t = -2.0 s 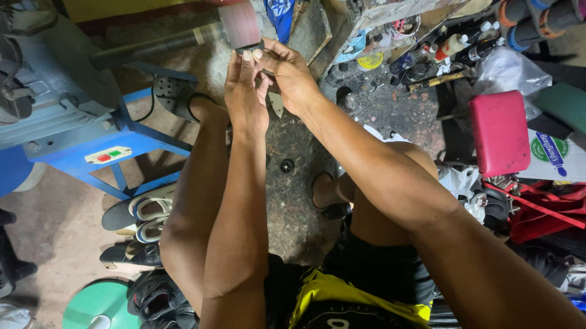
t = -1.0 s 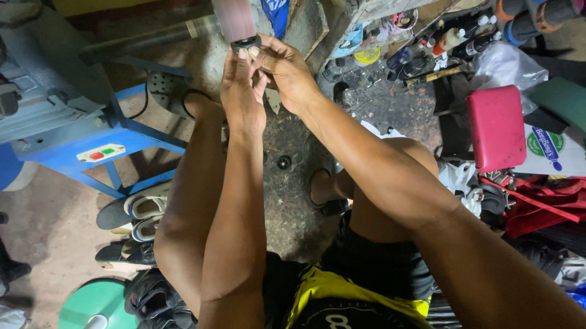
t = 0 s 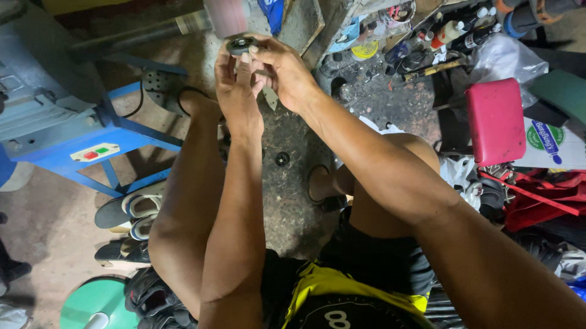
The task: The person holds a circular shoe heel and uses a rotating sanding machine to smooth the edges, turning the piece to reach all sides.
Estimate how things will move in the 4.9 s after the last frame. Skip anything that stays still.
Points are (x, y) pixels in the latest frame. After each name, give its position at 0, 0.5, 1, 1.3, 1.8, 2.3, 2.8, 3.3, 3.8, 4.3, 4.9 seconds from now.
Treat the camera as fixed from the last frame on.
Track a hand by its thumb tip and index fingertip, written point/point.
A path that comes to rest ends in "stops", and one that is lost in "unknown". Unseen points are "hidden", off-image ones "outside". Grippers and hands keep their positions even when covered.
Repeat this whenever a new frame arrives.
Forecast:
black round wheel-like heel piece: (241, 46) (245, 46) (245, 43) (245, 41) (244, 37) (243, 35) (243, 34) (243, 35) (242, 34) (271, 58) (306, 75)
left hand: (244, 57)/(233, 42) (248, 59)/(227, 43) (248, 57)/(228, 43) (248, 52)/(233, 40) (242, 46)/(226, 38) (242, 44)/(229, 34) (242, 44)/(230, 34) (241, 46)/(234, 35) (241, 49)/(234, 35) (247, 65)/(251, 59) (297, 84)/(294, 70)
right hand: (256, 51)/(246, 41) (264, 45)/(251, 44) (259, 47)/(249, 42) (261, 46)/(252, 43) (257, 41)/(254, 34) (257, 41)/(253, 34) (255, 42)/(251, 38) (254, 41)/(249, 41) (256, 44)/(249, 39) (284, 56)/(264, 51) (325, 73)/(296, 63)

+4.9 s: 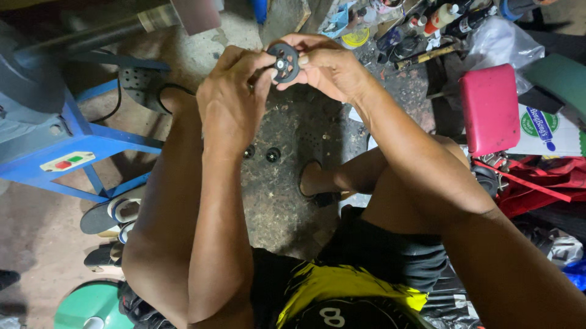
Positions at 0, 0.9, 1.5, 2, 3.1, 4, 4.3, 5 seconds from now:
black round wheel-like heel piece: (282, 63) (277, 58) (274, 46) (242, 50) (218, 39) (214, 28) stops
left hand: (273, 73)/(268, 58) (250, 74)/(250, 75) (260, 67)/(246, 38) (253, 62)/(218, 37) (225, 52)/(207, 33) (216, 41)/(205, 24) stops
right hand: (303, 60)/(273, 50) (294, 45)/(264, 54) (295, 27)/(257, 45) (263, 36)/(241, 43) (238, 45)/(225, 43) (230, 33)/(223, 33) stops

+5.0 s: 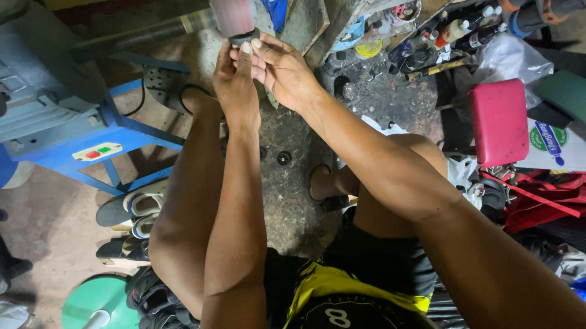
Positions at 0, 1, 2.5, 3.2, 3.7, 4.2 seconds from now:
black round wheel-like heel piece: (244, 37) (245, 37) (297, 63) (315, 62) (360, 41) (345, 26)
left hand: (245, 48)/(235, 33) (245, 47)/(237, 32) (277, 68)/(275, 64) (317, 58)/(295, 51) (315, 77)/(311, 72) (275, 52)/(276, 40)
right hand: (257, 41)/(251, 42) (257, 41)/(253, 41) (313, 87)/(296, 63) (333, 96)/(327, 50) (400, 70)/outside (400, 4)/outside

